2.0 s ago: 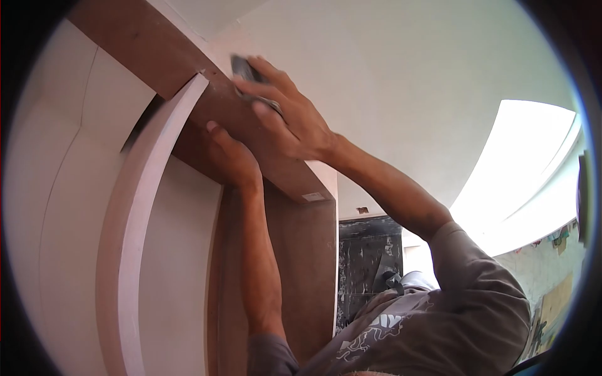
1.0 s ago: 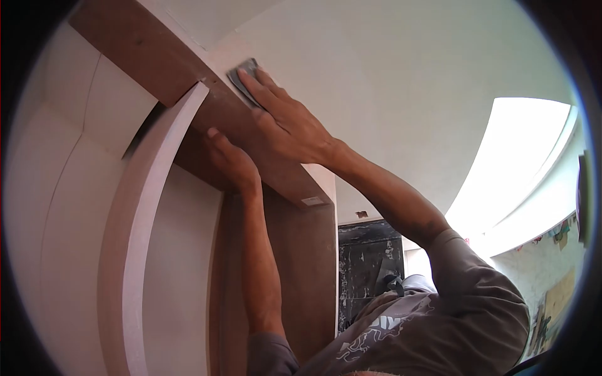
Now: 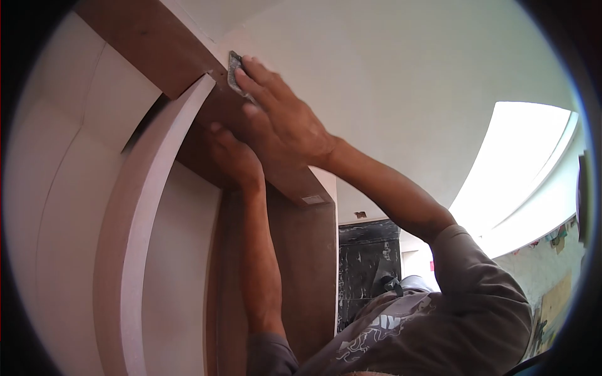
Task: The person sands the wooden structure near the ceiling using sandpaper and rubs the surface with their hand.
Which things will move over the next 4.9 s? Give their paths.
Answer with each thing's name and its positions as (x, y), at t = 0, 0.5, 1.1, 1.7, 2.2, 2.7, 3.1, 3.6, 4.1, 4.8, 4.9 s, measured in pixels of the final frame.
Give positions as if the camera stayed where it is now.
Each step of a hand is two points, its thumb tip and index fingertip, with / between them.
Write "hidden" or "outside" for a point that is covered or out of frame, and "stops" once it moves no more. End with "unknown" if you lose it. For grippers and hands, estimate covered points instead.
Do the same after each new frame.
dark gray sandpaper: (237, 75) (219, 59) (223, 75) hidden hidden (211, 69) (233, 49) (235, 45) (230, 53) (223, 50) (219, 67)
left hand: (215, 124)/(219, 119) (226, 122)/(225, 119) (219, 122)/(219, 115) (224, 120)/(217, 111) (216, 117)/(224, 107) (226, 111)/(223, 97) (219, 125)/(224, 115) (218, 125)/(228, 118) (216, 122)/(228, 114) (212, 125)/(218, 115) (210, 125)/(219, 114)
right hand: (239, 106)/(239, 65) (217, 87)/(224, 49) (222, 87)/(230, 55) (216, 88)/(222, 50) (218, 85)/(220, 50) (214, 87)/(228, 46) (229, 81)/(237, 49) (222, 73)/(237, 37) (227, 72)/(240, 42) (213, 75)/(235, 41) (214, 77)/(236, 40)

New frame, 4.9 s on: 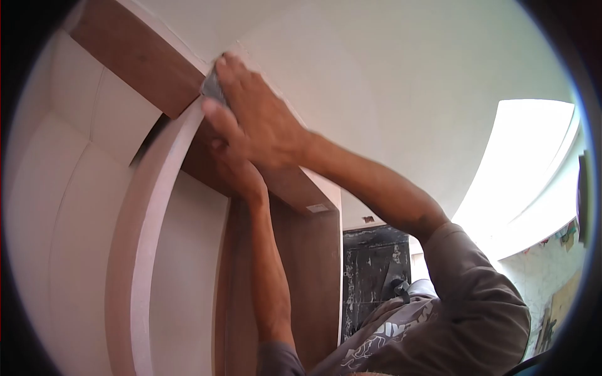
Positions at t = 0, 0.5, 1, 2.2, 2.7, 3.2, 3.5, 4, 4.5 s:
dark gray sandpaper: (214, 86) (212, 90) (222, 61) (217, 81) (223, 63) (222, 63) (221, 62) (222, 71) (211, 94)
right hand: (208, 98)/(230, 57) (204, 113)/(227, 65) (211, 88)/(230, 50) (207, 101)/(230, 59) (211, 92)/(228, 58) (207, 95)/(229, 57) (207, 76)/(237, 46) (215, 101)/(227, 57) (213, 118)/(210, 79)

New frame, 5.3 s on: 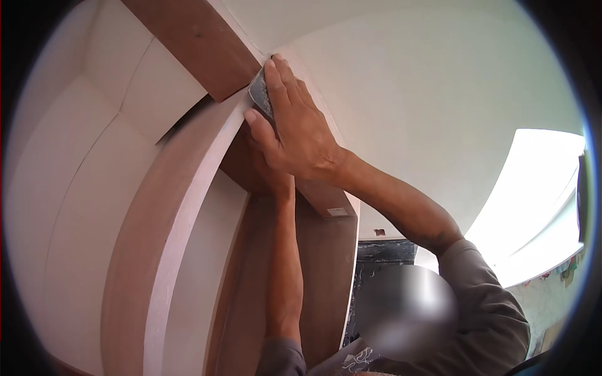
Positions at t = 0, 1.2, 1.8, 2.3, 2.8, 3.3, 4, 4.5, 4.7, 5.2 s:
dark gray sandpaper: (262, 93) (282, 146) (287, 162) (275, 140) (295, 151) (293, 146) (334, 110) (319, 60) (285, 72) (286, 72)
left hand: (265, 129)/(264, 122) (283, 135)/(271, 127) (281, 152)/(250, 137) (261, 135)/(252, 122) (264, 142)/(254, 132) (259, 136)/(268, 130) (253, 134)/(259, 122) stops
right hand: (255, 114)/(275, 62) (300, 141)/(288, 126) (307, 160)/(300, 153) (294, 135)/(282, 121) (315, 147)/(303, 138) (307, 137)/(293, 125) (349, 85)/(329, 86) (327, 71)/(332, 68) (289, 91)/(293, 69) (286, 104)/(289, 61)

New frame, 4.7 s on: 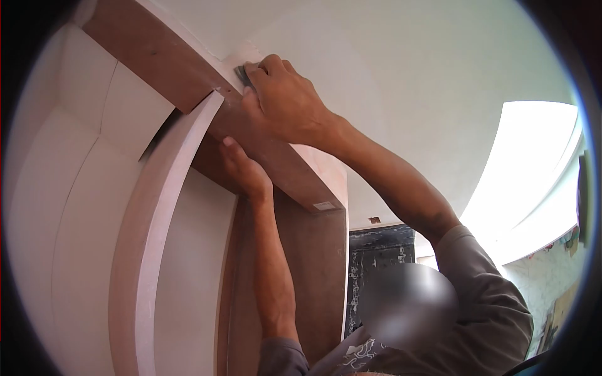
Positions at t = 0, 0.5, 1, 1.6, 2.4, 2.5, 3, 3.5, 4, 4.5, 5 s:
dark gray sandpaper: (245, 75) (245, 75) (244, 88) (222, 107) (231, 78) (227, 82) (225, 83) (230, 79) (234, 73) (236, 73) (236, 68)
right hand: (249, 94)/(254, 71) (248, 108)/(247, 64) (231, 124)/(250, 66) (222, 134)/(237, 64) (226, 121)/(239, 50) (220, 126)/(238, 53) (218, 133)/(240, 53) (217, 122)/(242, 53) (221, 130)/(245, 55) (222, 116)/(248, 53) (225, 118)/(249, 50)

